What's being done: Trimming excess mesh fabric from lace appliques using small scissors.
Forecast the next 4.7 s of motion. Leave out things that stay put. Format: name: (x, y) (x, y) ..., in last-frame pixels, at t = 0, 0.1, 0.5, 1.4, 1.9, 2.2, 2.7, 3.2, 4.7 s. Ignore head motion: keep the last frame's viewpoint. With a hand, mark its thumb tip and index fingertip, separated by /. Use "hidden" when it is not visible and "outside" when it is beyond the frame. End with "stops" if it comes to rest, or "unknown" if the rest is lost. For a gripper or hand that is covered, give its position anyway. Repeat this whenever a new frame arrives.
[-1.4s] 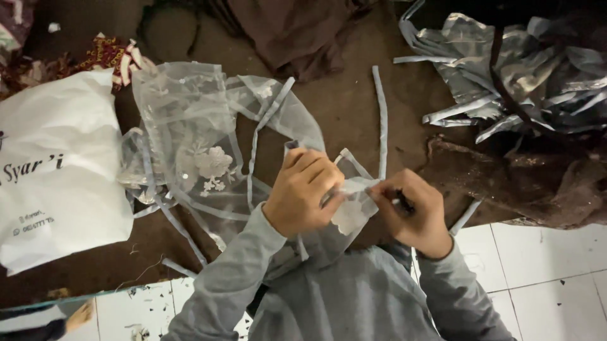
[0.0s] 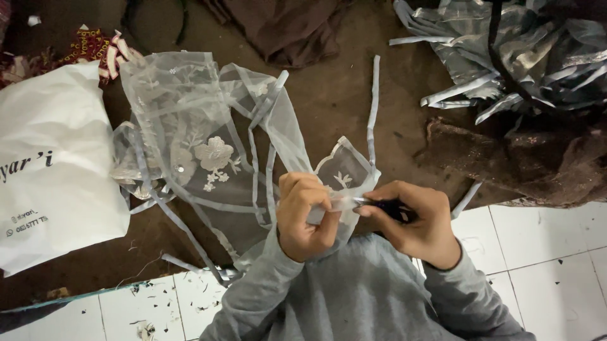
small black thread snips: (387, 206) (392, 203) (388, 211) (386, 208) (381, 212) (380, 207) (383, 207) (366, 206) (366, 204)
sheer gray mesh piece with lace applique: (332, 189) (333, 190) (334, 194) (334, 194) (333, 195) (331, 194) (325, 194) (312, 196) (313, 193)
left hand: (339, 193)/(328, 209) (339, 193)/(326, 209) (341, 197)/(321, 211) (348, 201)/(326, 213) (346, 203)/(326, 215) (342, 199)/(321, 212) (327, 193)/(307, 208) (310, 195)/(290, 210) (313, 194)/(294, 212)
right hand: (362, 207)/(367, 196) (367, 205)/(373, 192) (361, 217)/(369, 198) (358, 216)/(366, 204) (357, 226)/(365, 206) (351, 219)/(358, 204) (359, 216)/(359, 191) (338, 210)/(342, 196) (337, 216)/(338, 192)

